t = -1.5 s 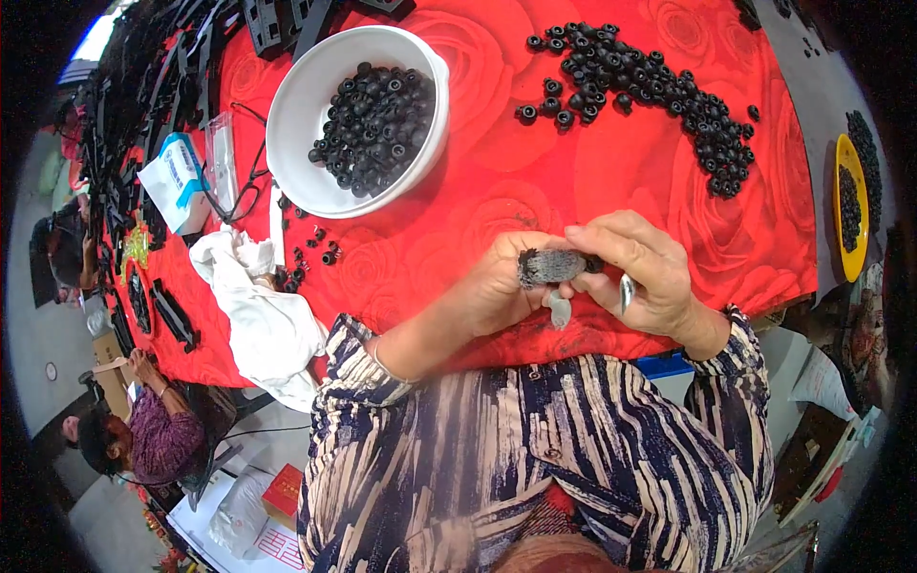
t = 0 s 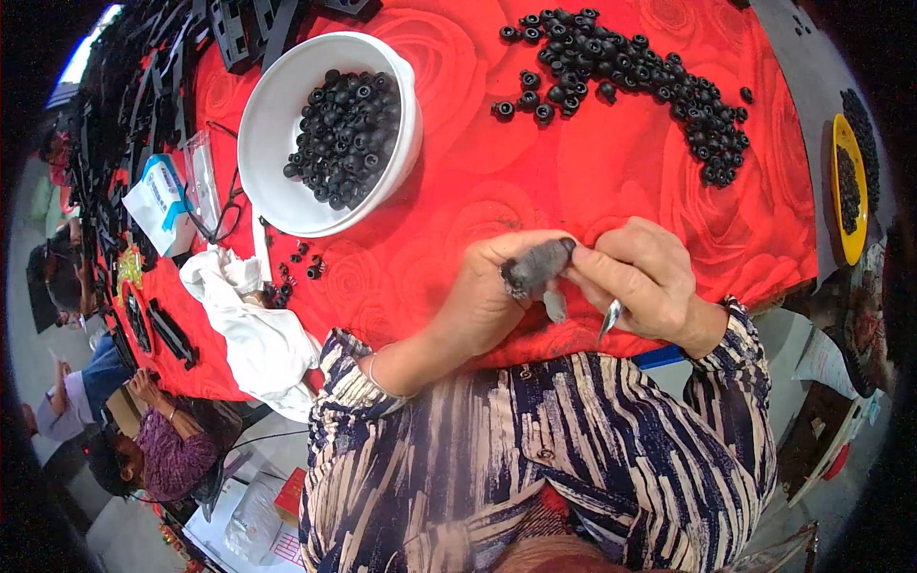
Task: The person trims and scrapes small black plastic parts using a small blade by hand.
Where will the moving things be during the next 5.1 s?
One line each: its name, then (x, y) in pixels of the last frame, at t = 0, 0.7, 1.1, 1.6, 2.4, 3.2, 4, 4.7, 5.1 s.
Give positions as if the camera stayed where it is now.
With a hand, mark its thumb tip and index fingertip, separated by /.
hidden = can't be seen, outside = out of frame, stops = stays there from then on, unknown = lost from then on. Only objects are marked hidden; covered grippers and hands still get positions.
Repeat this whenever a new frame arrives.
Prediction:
small metal blade: (612, 315) (581, 224) (577, 228) (578, 227) (594, 243) (602, 293) (596, 249) (589, 254) (649, 238)
small round black plastic part: (567, 245) (559, 243) (561, 243) (560, 242) (554, 229) (565, 237) hidden hidden hidden
bunch of round black plastic parts: (542, 100) (542, 100) (542, 100) (542, 100) (542, 100) (542, 100) (542, 100) (576, 75) (619, 129)
left hand: (550, 258)/(567, 238) (545, 253)/(566, 238) (542, 252)/(567, 239) (542, 250)/(564, 238) (532, 238)/(553, 221) (550, 242)/(568, 228) (471, 203)/(449, 152) (583, 107)/(560, 37) (590, 203)/(612, 132)
right hand: (577, 277)/(585, 251) (593, 239)/(579, 215) (588, 241)/(578, 220) (589, 242)/(577, 219) (596, 261)/(585, 236) (573, 256)/(579, 241) (576, 233)/(589, 222) (572, 240)/(585, 222) (619, 202)/(632, 198)

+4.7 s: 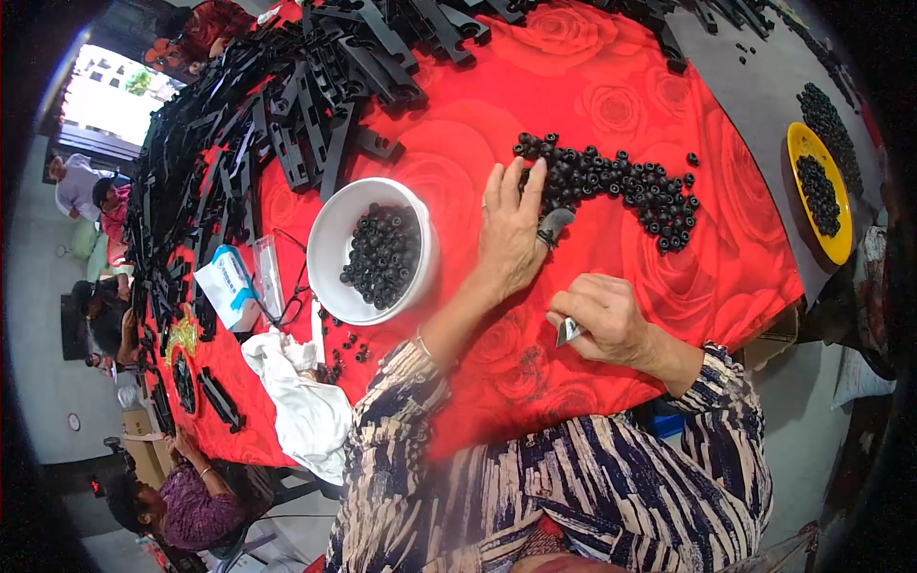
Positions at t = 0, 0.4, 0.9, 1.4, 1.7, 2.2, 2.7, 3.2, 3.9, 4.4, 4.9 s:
small metal blade: (567, 331) (607, 308) (611, 294) (593, 297) (595, 309) (562, 339) (568, 335) (571, 360) (554, 309) (540, 306) (540, 307)
small round black plastic part: hidden hidden (534, 310) (534, 304) (526, 316) (527, 336) (538, 345) (534, 326) stops
bunch of round black plastic parts: (549, 191) (586, 228) (578, 245) stops
left hand: (558, 216)/(531, 163) (574, 293)/(580, 232) (516, 320)/(510, 274) (527, 317)/(527, 298) (519, 323)/(521, 308) (508, 327)/(523, 325) (521, 347)/(542, 342) (516, 337)/(535, 318) stops
right hand: (554, 323)/(560, 307) (581, 286)/(585, 280) (585, 273)/(590, 266) (574, 278)/(577, 271) (572, 289)/(574, 284) (543, 347)/(526, 321) (538, 359)/(525, 336) (538, 343)/(528, 319) (558, 322)/(541, 304) (548, 313)/(540, 298) (547, 316)/(541, 300)

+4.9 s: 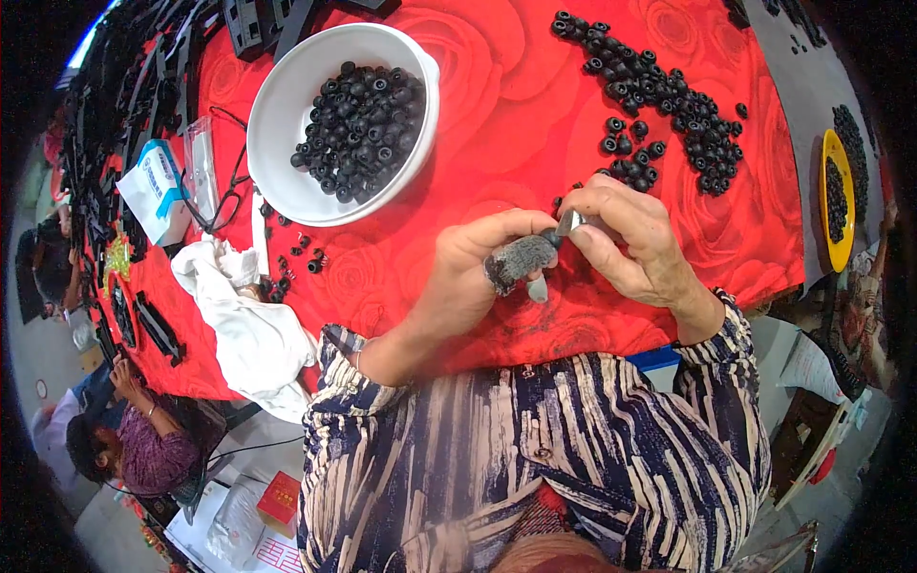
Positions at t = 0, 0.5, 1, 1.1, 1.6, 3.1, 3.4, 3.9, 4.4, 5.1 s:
small metal blade: (569, 222) (564, 228) (565, 239) (572, 240) (569, 220) (570, 219) (570, 219) (562, 250) (568, 220) (576, 261)
right hand: (576, 235)/(571, 214) (572, 237)/(568, 219) (575, 249)/(568, 232) (579, 245)/(571, 232) (575, 230)/(571, 212) (580, 228)/(573, 212) (580, 231)/(573, 214) (577, 251)/(572, 237) (578, 230)/(571, 212) (563, 269)/(564, 231)

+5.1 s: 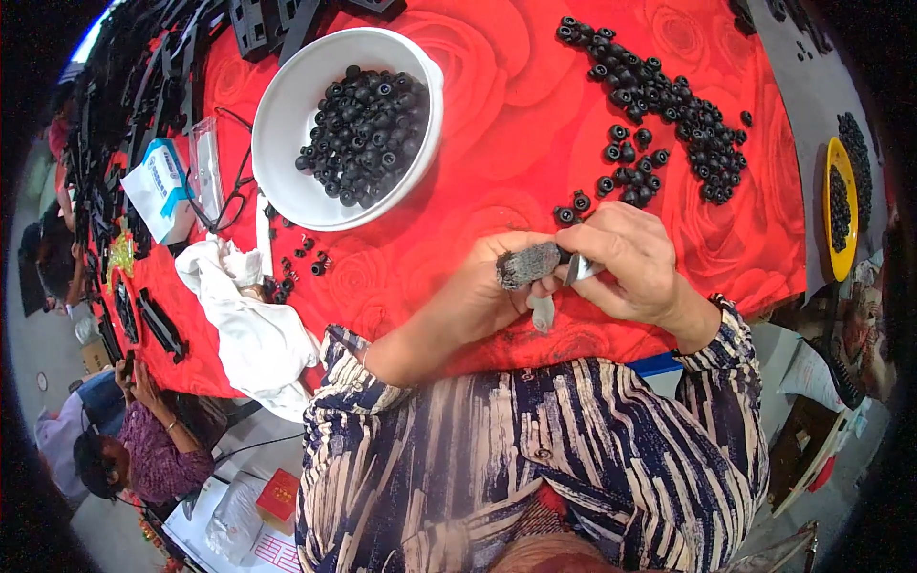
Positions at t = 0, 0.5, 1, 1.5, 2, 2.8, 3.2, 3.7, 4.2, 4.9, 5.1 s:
small metal blade: (577, 268) (624, 274) (607, 266) (586, 309) (568, 237) (577, 239) (598, 310) (618, 280) (615, 310) (607, 259) (590, 231)
small round black plastic part: (563, 254) (558, 244) (567, 246) (556, 248) (346, 155) hidden hidden hidden hidden hidden hidden
small round black plastic part: hidden hidden hidden hidden hidden (566, 215) (561, 269) (566, 273) (562, 264) (541, 235) (544, 243)
left hand: (542, 254)/(564, 244) (545, 264)/(556, 231) (544, 258)/(552, 227) (536, 251)/(557, 240) (363, 182)/(336, 147) (488, 223)/(495, 192) (537, 269)/(551, 260) (538, 273)/(562, 266) (551, 273)/(569, 256) (523, 245)/(543, 224) (526, 253)/(548, 235)
right hand: (564, 275)/(566, 238) (573, 256)/(586, 242) (564, 264)/(571, 231) (563, 269)/(563, 243) (578, 235)/(574, 206) (571, 230)/(575, 208) (567, 284)/(565, 259) (564, 294)/(561, 261) (565, 280)/(564, 248) (572, 269)/(572, 239) (588, 245)/(572, 223)

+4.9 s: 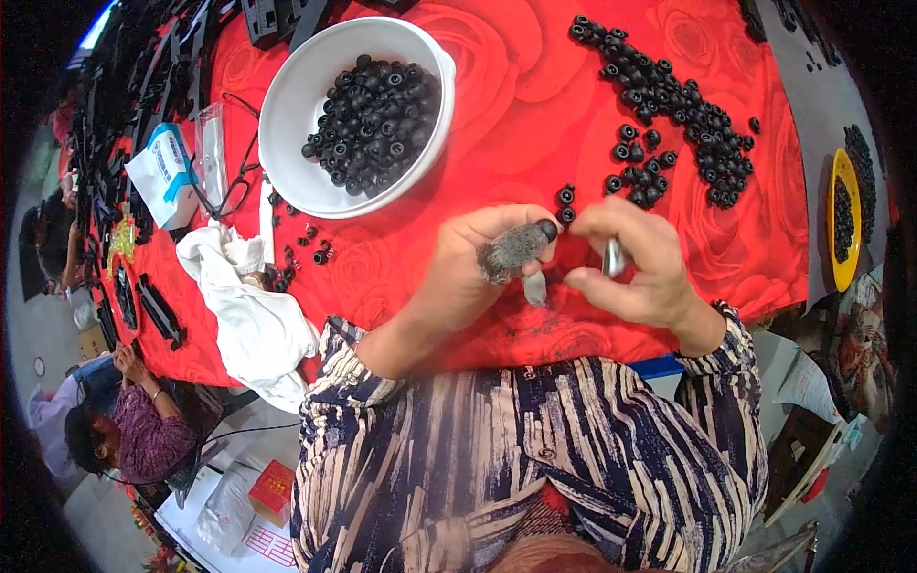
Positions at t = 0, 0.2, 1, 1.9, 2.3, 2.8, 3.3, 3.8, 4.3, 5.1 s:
small metal blade: (612, 258) (595, 228) (574, 231) (568, 243) (600, 240) (598, 309) (582, 233) (574, 231) stops
small round black plastic part: (546, 231) (549, 239) (555, 244) (553, 253) (552, 241) (561, 251) (557, 243) (556, 244) hidden hidden
left hand: (528, 240)/(548, 220) (531, 249)/(553, 231) (533, 251)/(557, 232) (532, 255)/(558, 246) (531, 239)/(559, 235) (542, 251)/(565, 257) (535, 252)/(558, 230) (538, 248)/(558, 232) unknown
right hand: (576, 267)/(577, 236) (593, 243)/(578, 220) (582, 242)/(574, 222) (577, 255)/(571, 241) (584, 256)/(580, 222) (573, 278)/(571, 244) (588, 246)/(579, 220) stops

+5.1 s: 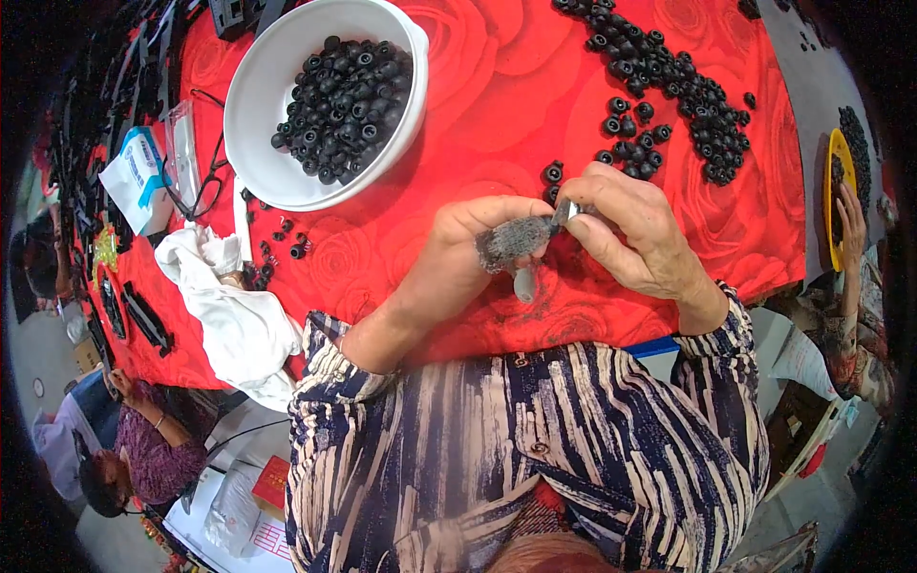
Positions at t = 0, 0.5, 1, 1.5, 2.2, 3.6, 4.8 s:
small metal blade: (566, 212) (596, 210) (600, 221) (595, 288) (602, 299) (564, 213) (578, 205)
small round black plastic part: hidden (550, 224) (561, 227) (564, 260) (556, 230) (551, 230) (545, 221)
right hand: (575, 223)/(569, 203) (582, 231)/(581, 197) (566, 242)/(569, 215) (567, 287)/(564, 242) (566, 259)/(571, 232) (574, 228)/(567, 204) (586, 217)/(581, 195)

